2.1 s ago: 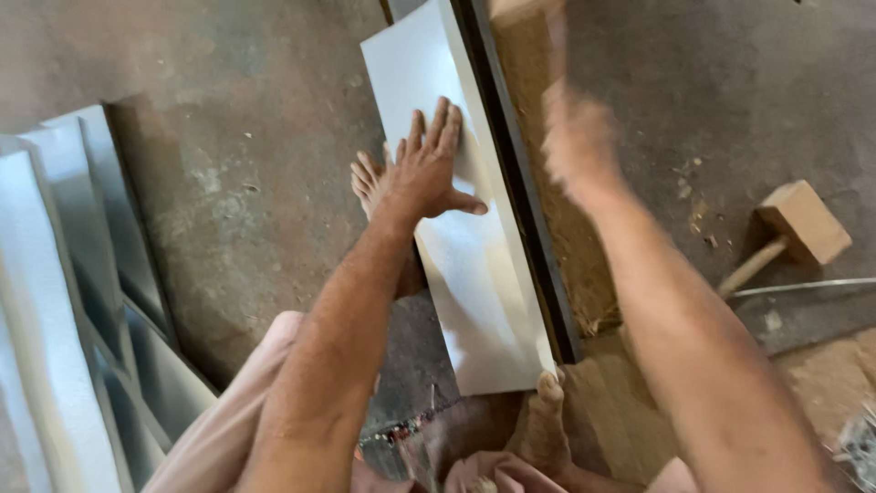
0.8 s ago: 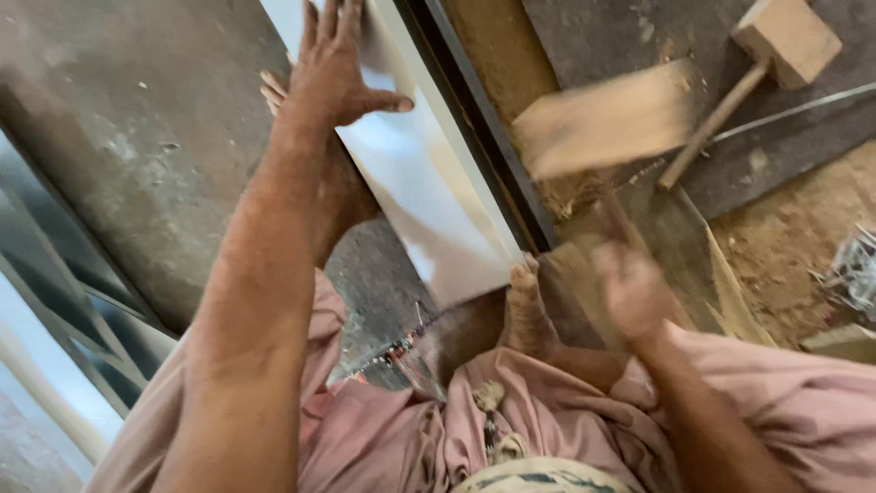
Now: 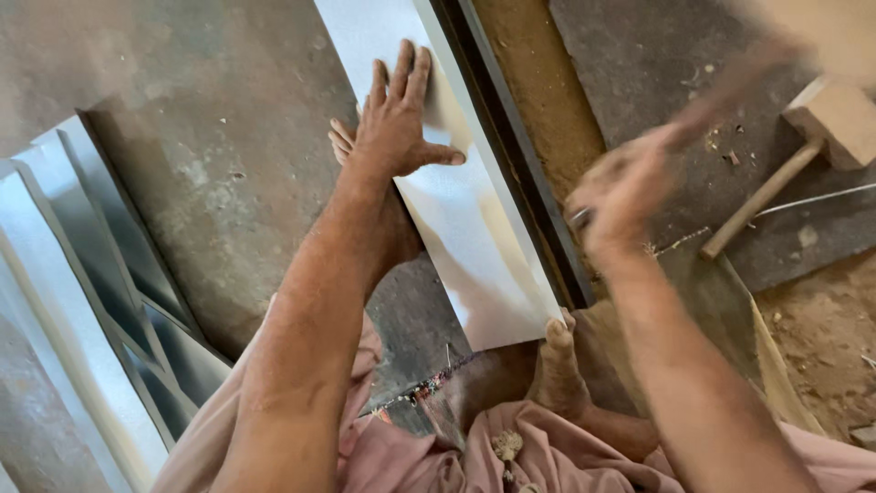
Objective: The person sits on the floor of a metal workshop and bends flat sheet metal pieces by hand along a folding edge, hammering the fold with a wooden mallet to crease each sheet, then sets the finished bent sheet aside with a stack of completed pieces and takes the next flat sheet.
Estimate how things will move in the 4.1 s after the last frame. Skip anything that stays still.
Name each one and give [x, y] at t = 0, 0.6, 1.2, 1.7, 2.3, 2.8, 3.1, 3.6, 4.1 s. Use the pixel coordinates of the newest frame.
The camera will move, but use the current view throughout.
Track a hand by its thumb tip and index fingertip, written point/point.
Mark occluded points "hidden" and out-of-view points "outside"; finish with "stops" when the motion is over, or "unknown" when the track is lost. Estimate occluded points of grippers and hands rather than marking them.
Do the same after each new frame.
long shiny metal sheet: [441, 157] [444, 163] [447, 166] [429, 154] [425, 138] [429, 138] [435, 147] [447, 178] [453, 191]
wooden mallet with dark handle: [814, 30] outside outside [554, 153] [831, 257] [658, 218] [622, 217] [803, 206] [631, 147]
left hand: [454, 166]/[419, 52] [459, 168]/[422, 48] [458, 170]/[420, 53] [498, 239]/[441, 180] [500, 260]/[420, 195] [503, 268]/[420, 203] [506, 284]/[420, 223] [514, 311]/[429, 249] [524, 335]/[436, 273]
right hand: [637, 139]/[606, 165] [602, 20]/[567, 80] outside/[500, 25] [585, 246]/[596, 252] [695, 343]/[663, 340] [653, 324]/[637, 299] [632, 309]/[611, 319] [690, 268]/[654, 297] [643, 222]/[621, 250]

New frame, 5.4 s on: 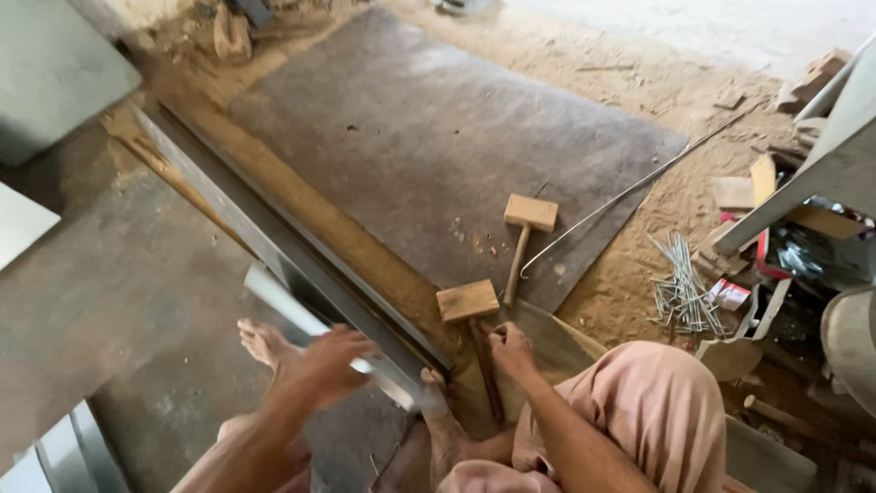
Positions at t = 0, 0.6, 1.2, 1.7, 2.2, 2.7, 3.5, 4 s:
long shiny metal sheet: [328, 336] [150, 254] [321, 292] [338, 331] [362, 351] [371, 359] [348, 346] [326, 331]
wooden mallet with dark handle: [469, 308] [469, 308] [469, 308] [469, 308] [473, 307] [423, 336] [439, 293] [443, 303]
left hand: [370, 378]/[379, 349] [167, 304]/[71, 292] [361, 338]/[365, 345] [401, 372]/[337, 363] [404, 375]/[334, 358] [404, 377]/[339, 363] [401, 376]/[329, 359] [409, 390]/[344, 364]
right hand: [487, 325]/[491, 322] [403, 340]/[407, 319] [387, 327]/[401, 330] [369, 338]/[389, 337] [473, 363]/[490, 350] [458, 372]/[471, 352] [466, 353]/[488, 352] [473, 352]/[493, 352]

